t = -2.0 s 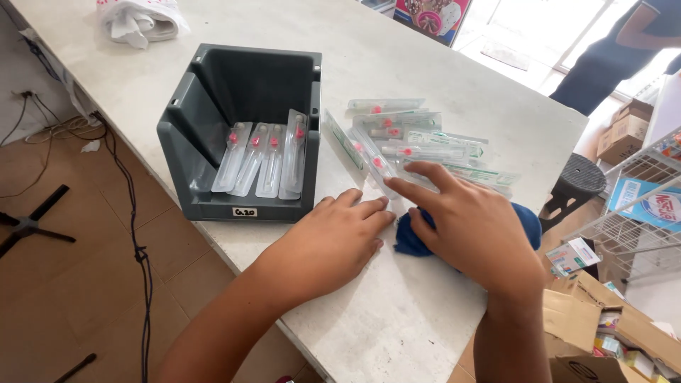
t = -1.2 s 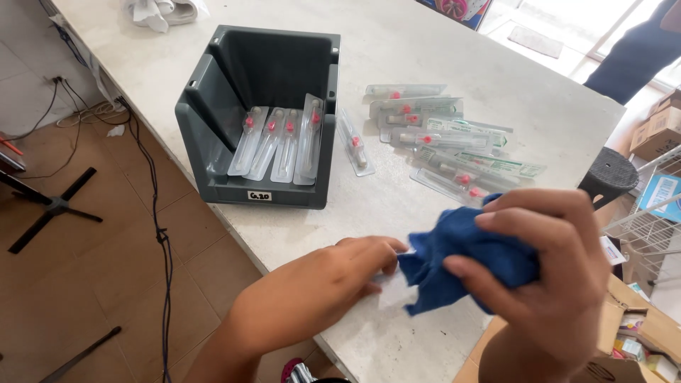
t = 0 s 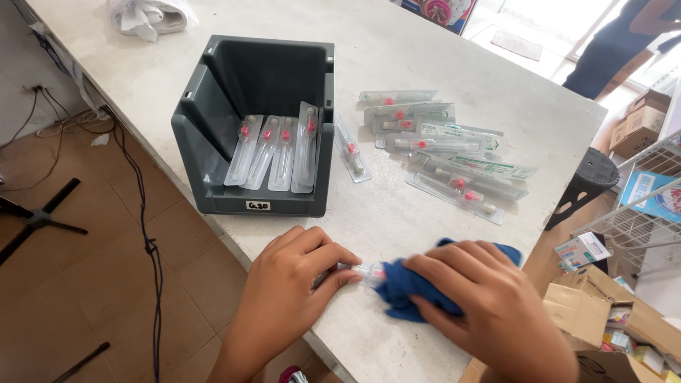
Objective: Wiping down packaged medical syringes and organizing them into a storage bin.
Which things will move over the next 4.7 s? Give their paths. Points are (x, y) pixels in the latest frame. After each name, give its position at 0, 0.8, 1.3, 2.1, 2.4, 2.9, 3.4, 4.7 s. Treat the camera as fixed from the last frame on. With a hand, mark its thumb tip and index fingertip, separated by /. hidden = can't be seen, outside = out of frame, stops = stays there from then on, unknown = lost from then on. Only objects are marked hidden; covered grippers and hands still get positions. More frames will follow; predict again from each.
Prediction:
blue cloth: (431, 283) (405, 277) (448, 287) (417, 280) (471, 300) (445, 268) (420, 268) (435, 250)
clear syringe packet with pink cap: (370, 276) (346, 279) (380, 282) (342, 283) (384, 288) (381, 265) (362, 269) (364, 267)
left hand: (358, 274)/(352, 265) (350, 279)/(353, 267) (362, 284)/(358, 273) (353, 287)/(350, 274) (358, 287)/(354, 276) (354, 281)/(355, 268) (358, 302)/(358, 264) (355, 290)/(359, 235)
right hand: (414, 301)/(409, 262) (390, 304)/(369, 271) (432, 324)/(415, 286) (395, 309)/(389, 268) (454, 325)/(450, 285) (437, 276)/(449, 229) (401, 286)/(389, 246) (402, 291)/(379, 270)

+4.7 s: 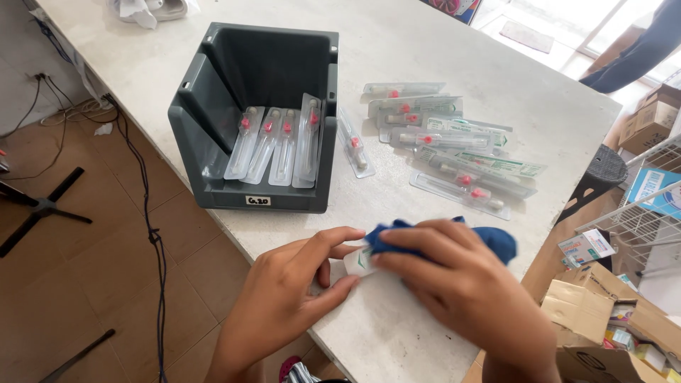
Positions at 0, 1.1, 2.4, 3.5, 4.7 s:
blue cloth: (436, 243) (409, 256) (436, 252) (471, 247) (394, 222)
clear syringe packet with pink cap: (364, 260) (361, 258) (352, 262) (371, 259) (251, 120)
left hand: (355, 282)/(359, 227) (355, 273)/(344, 265) (347, 267)/(330, 262) (349, 268)/(352, 251) (282, 165)/(250, 138)
right hand: (402, 283)/(379, 262) (406, 262)/(403, 229) (393, 275)/(373, 242) (450, 243)/(436, 221) (367, 231)/(363, 185)

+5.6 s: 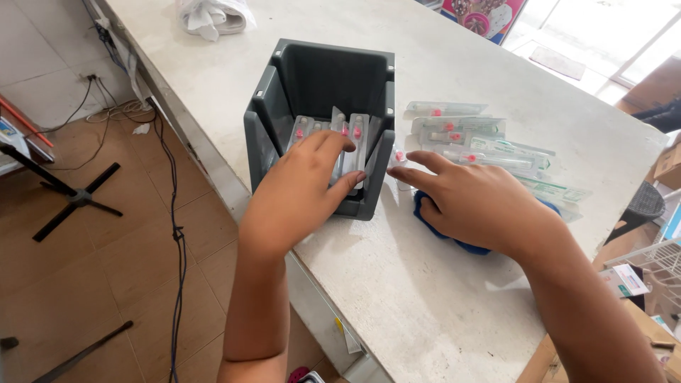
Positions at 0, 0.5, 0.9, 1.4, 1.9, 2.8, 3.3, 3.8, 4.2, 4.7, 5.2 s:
blue cloth: (468, 221) (479, 270) (495, 307) (462, 277) (458, 275) (459, 283) (466, 283) (519, 285) (502, 282) (524, 282) (508, 284)
clear syringe packet with pink cap: (400, 162) (399, 208) (429, 298) (387, 286) (389, 283) (390, 280) (393, 279) (438, 277) (434, 276) (444, 279) (435, 280)
left hand: (361, 179)/(349, 151) (407, 269)/(414, 234) (421, 310)/(425, 284) (404, 297)/(399, 262) (396, 296)/(401, 266) (398, 293)/(391, 271) (402, 288)/(403, 267) (414, 288)/(403, 275) (416, 283)/(412, 274) stops
right hand: (431, 197)/(394, 170) (426, 271)/(428, 255) (472, 327)/(467, 281) (429, 306)/(421, 270) (436, 304)/(430, 269) (413, 309)/(444, 300) (424, 300)/(419, 271) (504, 305)/(491, 280) (466, 305)/(459, 275) (502, 298)/(502, 265) (483, 309)/(471, 280)

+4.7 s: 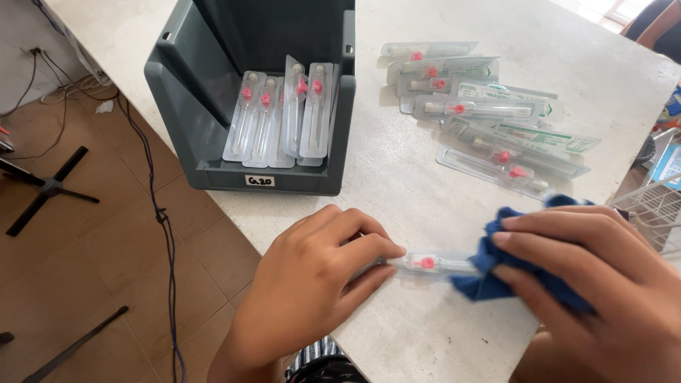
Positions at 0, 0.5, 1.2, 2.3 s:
blue cloth: (521, 261) (502, 262) (462, 256) (461, 275)
clear syringe packet with pink cap: (424, 264) (413, 266) (379, 264) (371, 280)
left hand: (391, 272)/(388, 259) (388, 273)/(385, 261) (378, 265)/(384, 257) (372, 291)/(365, 245)
right hand: (494, 280)/(494, 242) (472, 293)/(458, 260) (441, 272)/(451, 231) (423, 319)/(393, 279)

